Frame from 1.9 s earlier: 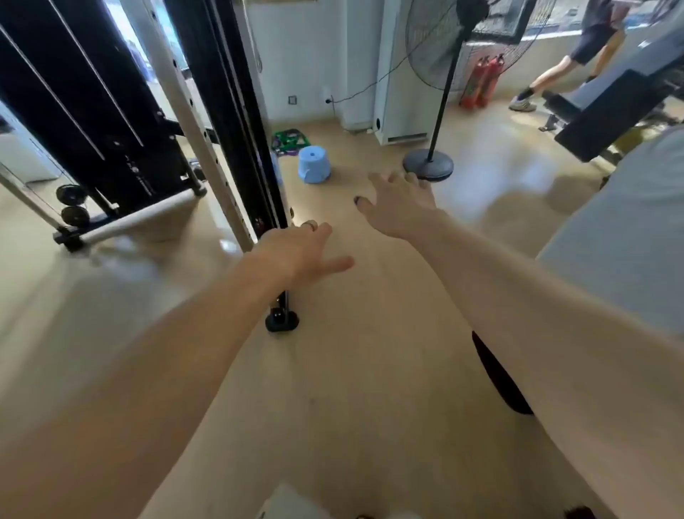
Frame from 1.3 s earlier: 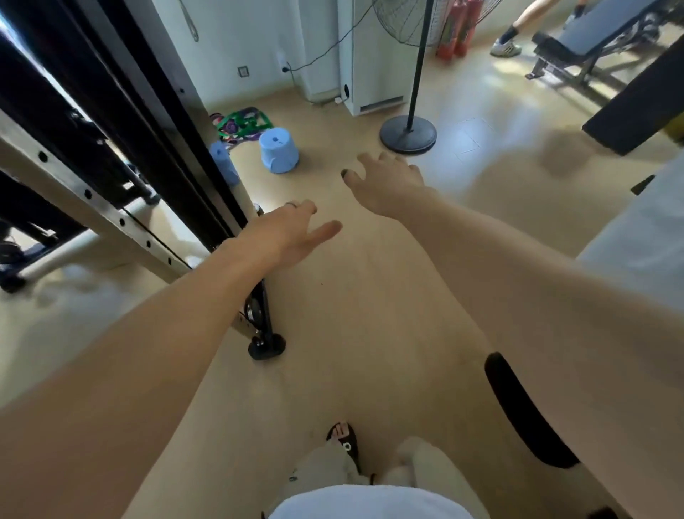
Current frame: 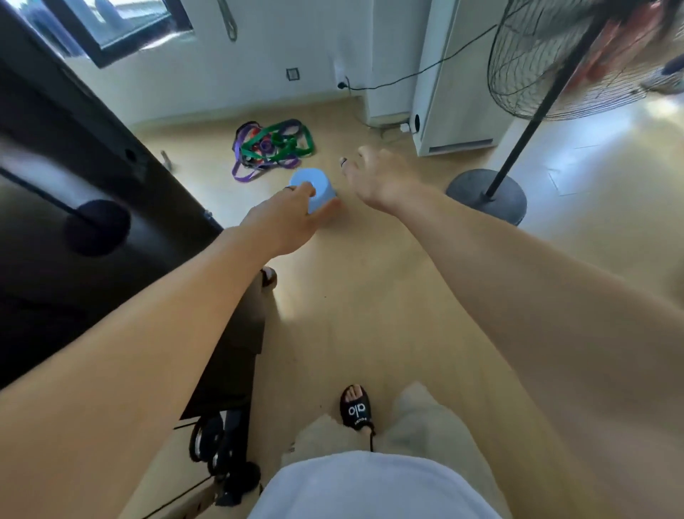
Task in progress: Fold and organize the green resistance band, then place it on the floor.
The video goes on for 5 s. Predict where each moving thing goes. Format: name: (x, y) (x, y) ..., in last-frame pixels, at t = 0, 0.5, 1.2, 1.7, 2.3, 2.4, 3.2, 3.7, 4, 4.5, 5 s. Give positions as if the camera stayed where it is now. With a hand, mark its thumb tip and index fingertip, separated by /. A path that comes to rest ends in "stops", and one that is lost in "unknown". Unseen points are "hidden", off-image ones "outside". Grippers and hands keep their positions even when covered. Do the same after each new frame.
green resistance band: (280, 142) (280, 142) (280, 142) (280, 142) (280, 142) (283, 142) (278, 135) (268, 103) (271, 103) (265, 103) (264, 98)
left hand: (335, 197)/(310, 193) (323, 73)/(301, 85) (256, 3)/(244, 22) outside/(235, 6) (253, 76)/(247, 84) (259, 96)/(253, 102) (268, 116)/(261, 103) (266, 80)/(263, 76) (267, 78)/(267, 77) (262, 78)/(261, 76) (265, 84)/(263, 79)
right hand: (346, 157)/(362, 152) (328, 47)/(337, 52) outside/(271, 11) outside (258, 84)/(264, 88) (264, 109)/(269, 111) (264, 100)/(265, 102) (249, 58)/(253, 63) (258, 59)/(258, 60) (256, 64)/(253, 59) (255, 64)/(254, 59)

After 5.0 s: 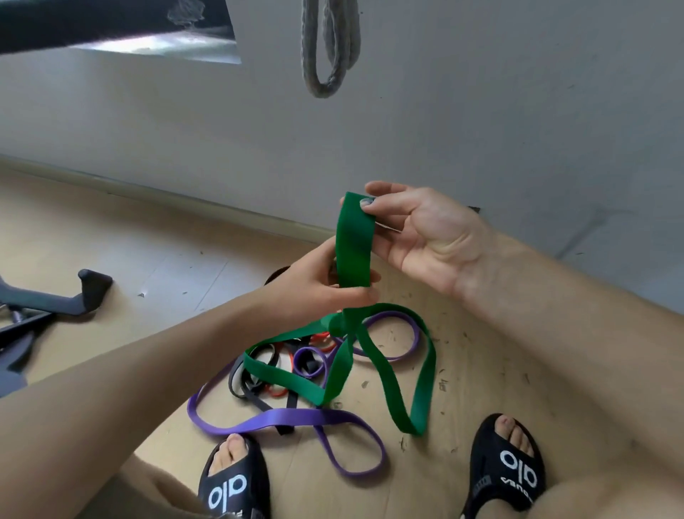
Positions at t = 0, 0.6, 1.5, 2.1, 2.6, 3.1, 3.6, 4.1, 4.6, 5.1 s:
green resistance band: (354, 276) (326, 297) (348, 337) (332, 310) (329, 314) (350, 261) (329, 315) (339, 308) (329, 288) (333, 303)
left hand: (372, 293)/(371, 263) (350, 233)/(352, 270) (383, 323)/(371, 287) (356, 277)/(357, 258) (376, 278)/(367, 257) (372, 282)/(353, 258) (339, 265)/(332, 247) (344, 274)/(338, 248) (356, 264)/(340, 258) (362, 259)/(355, 250)
right hand: (362, 212)/(365, 190) (384, 203)/(384, 206) (354, 203)/(362, 238) (381, 223)/(395, 240) (348, 218)/(343, 238) (364, 175)/(378, 185) (391, 206)/(401, 229) (336, 223)/(348, 223) (373, 196)/(376, 195) (329, 211)/(328, 232)

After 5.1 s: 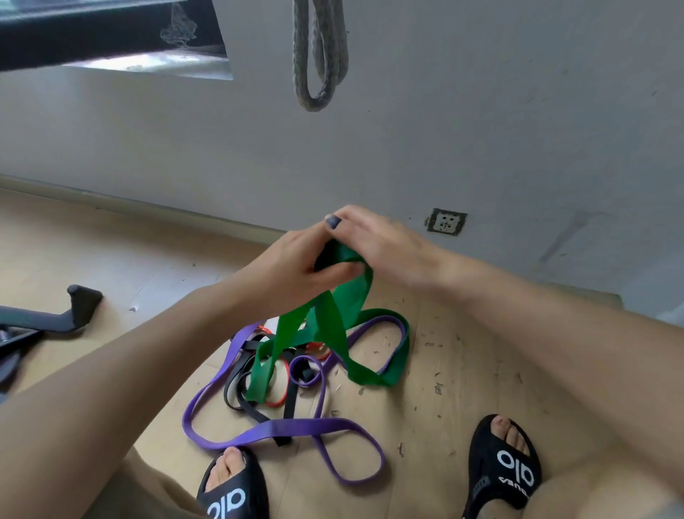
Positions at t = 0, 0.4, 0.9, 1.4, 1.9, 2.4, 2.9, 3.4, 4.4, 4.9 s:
green resistance band: (329, 308) (317, 306) (331, 227) (323, 310) (333, 233) (337, 291) (335, 214) (345, 211) (352, 227) (354, 218)
left hand: (357, 263)/(350, 255) (347, 275)/(331, 248) (330, 247)/(319, 234) (338, 257)/(327, 236) (342, 267)/(322, 244) (354, 241)/(337, 220) (348, 252)/(325, 224) (345, 249)/(319, 239) (346, 264)/(330, 249) (354, 234)/(329, 228)
right hand: (324, 218)/(323, 239) (323, 213)/(339, 211) (364, 188)/(379, 195) (326, 221)/(354, 248) (369, 166)/(404, 193) (332, 199)/(342, 241) (359, 162)/(394, 200) (377, 164)/(411, 186) (349, 188)/(375, 223) (374, 197)/(375, 247)

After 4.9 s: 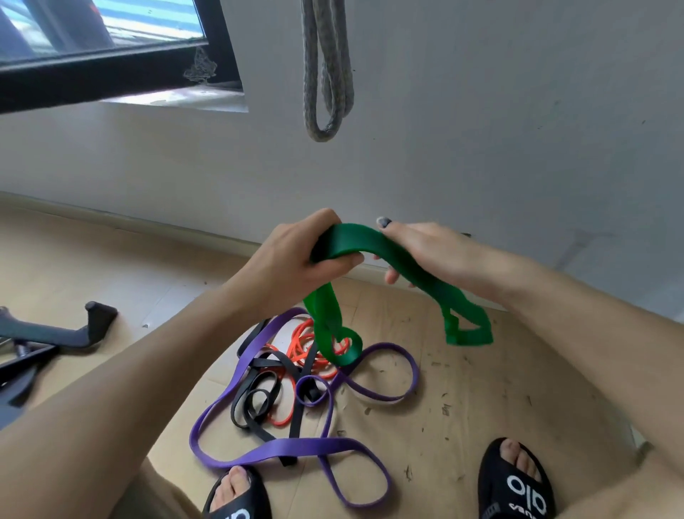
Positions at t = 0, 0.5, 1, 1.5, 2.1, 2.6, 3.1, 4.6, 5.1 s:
green resistance band: (358, 240) (358, 245) (348, 233) (355, 247) (358, 251) (344, 268) (358, 248) (369, 240) (359, 262)
left hand: (358, 255)/(335, 249) (348, 284)/(329, 264) (346, 251)/(322, 247) (344, 282)/(331, 261) (347, 268)/(329, 264) (341, 301)/(328, 283) (348, 295)/(320, 271) (338, 275)/(325, 263) (350, 303)/(340, 272)
right hand: (377, 220)/(378, 266) (367, 203)/(403, 235) (372, 213)/(396, 255) (361, 216)/(391, 243) (376, 226)/(383, 249) (347, 252)/(386, 265) (377, 217)/(420, 249) (380, 217)/(396, 244) (348, 240)/(377, 252)

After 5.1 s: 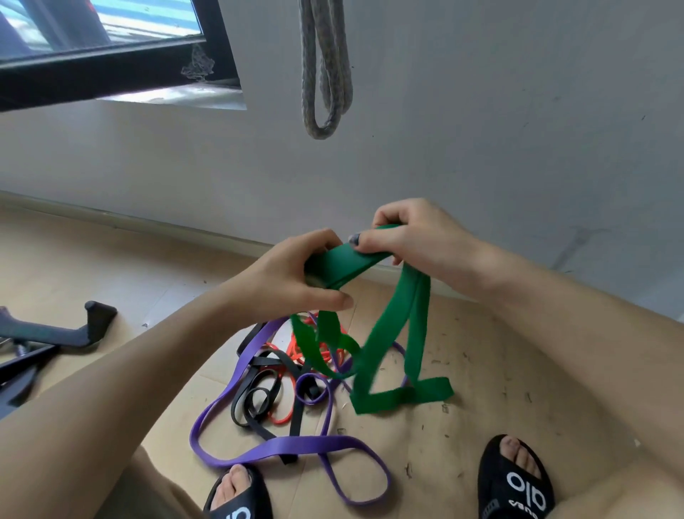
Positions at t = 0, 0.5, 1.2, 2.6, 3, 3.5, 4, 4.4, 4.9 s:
green resistance band: (358, 260) (370, 250) (371, 273) (370, 254) (386, 234) (394, 226) (410, 222) (414, 219) (420, 225)
left hand: (349, 301)/(339, 271) (335, 249)/(341, 281) (339, 260)/(330, 270) (344, 253)/(364, 279) (344, 294)/(349, 283) (340, 295)/(342, 320) (288, 267)/(307, 255) (289, 267)/(310, 264) (285, 261)/(277, 262)
right hand: (347, 238)/(376, 250) (368, 228)/(401, 238) (347, 243)/(359, 268) (361, 232)/(394, 257) (384, 213)/(413, 227) (388, 205)/(415, 223) (434, 204)/(438, 206) (448, 200)/(454, 206) (445, 207)/(447, 213)

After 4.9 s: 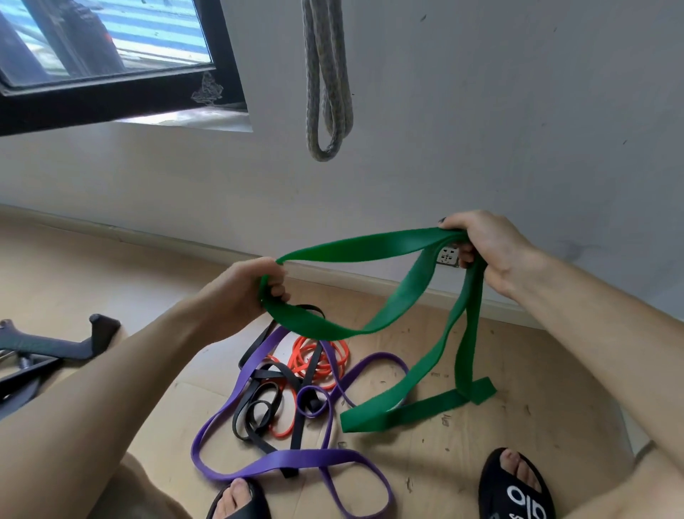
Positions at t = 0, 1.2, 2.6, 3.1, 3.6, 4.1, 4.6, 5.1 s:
green resistance band: (417, 242) (404, 248) (369, 267) (369, 291) (360, 273) (374, 277) (366, 251) (366, 241)
left hand: (290, 276)/(282, 277) (281, 261)/(274, 283) (342, 331)/(330, 306) (355, 311)/(349, 297) (345, 339)/(345, 320) (350, 296)/(346, 288) (356, 322)/(330, 313) (375, 318)/(363, 292)
right hand: (440, 225)/(443, 230) (420, 228)/(429, 236) (369, 287)/(361, 253) (383, 320)/(373, 289) (355, 296)/(340, 259) (397, 300)/(387, 288) (359, 281)/(345, 237) (338, 255)/(344, 229)

